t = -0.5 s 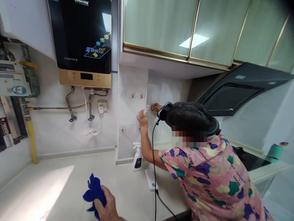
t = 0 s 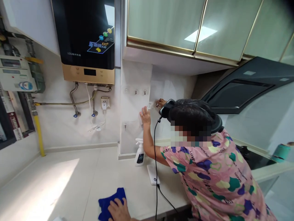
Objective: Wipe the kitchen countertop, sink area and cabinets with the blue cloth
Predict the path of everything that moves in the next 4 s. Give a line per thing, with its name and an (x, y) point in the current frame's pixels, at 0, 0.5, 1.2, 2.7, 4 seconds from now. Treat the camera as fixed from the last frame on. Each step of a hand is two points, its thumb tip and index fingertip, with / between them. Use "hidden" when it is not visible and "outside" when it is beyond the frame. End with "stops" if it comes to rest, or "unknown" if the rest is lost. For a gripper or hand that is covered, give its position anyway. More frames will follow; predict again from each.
blue cloth: (112, 203) (100, 201) (84, 210) outside outside
right hand: outside/(106, 208) (96, 216)/(94, 204) (86, 220)/(80, 217) outside outside

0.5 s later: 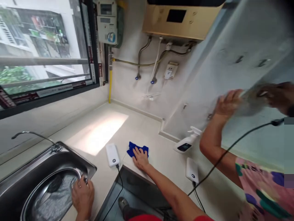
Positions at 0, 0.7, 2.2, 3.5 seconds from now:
blue cloth: (137, 150) (126, 147) (83, 133) (66, 136)
right hand: (133, 156)/(133, 148) (127, 154)/(123, 150) (80, 139)/(76, 137) (63, 140)/(60, 139)

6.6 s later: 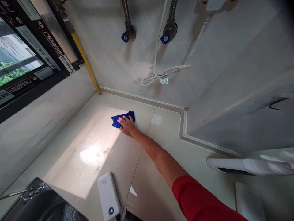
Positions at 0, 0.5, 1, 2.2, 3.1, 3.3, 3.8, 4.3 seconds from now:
blue cloth: (123, 119) (140, 150) (171, 182) (186, 210) (186, 208) (189, 207) (188, 216) outside
right hand: (121, 127)/(118, 121) (143, 160)/(137, 153) (166, 195)/(164, 181) (180, 220)/(178, 205) (181, 219)/(180, 202) (181, 220)/(180, 203) outside/(180, 208) outside/(178, 215)

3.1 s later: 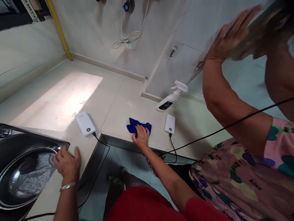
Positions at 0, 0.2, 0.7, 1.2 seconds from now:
left hand: (78, 147)/(67, 144) (78, 147)/(69, 145) (78, 148)/(70, 146) (108, 190)/(113, 180)
right hand: (136, 133)/(136, 126) (136, 134)/(136, 126) (132, 139)/(136, 128) (133, 141)/(134, 132)

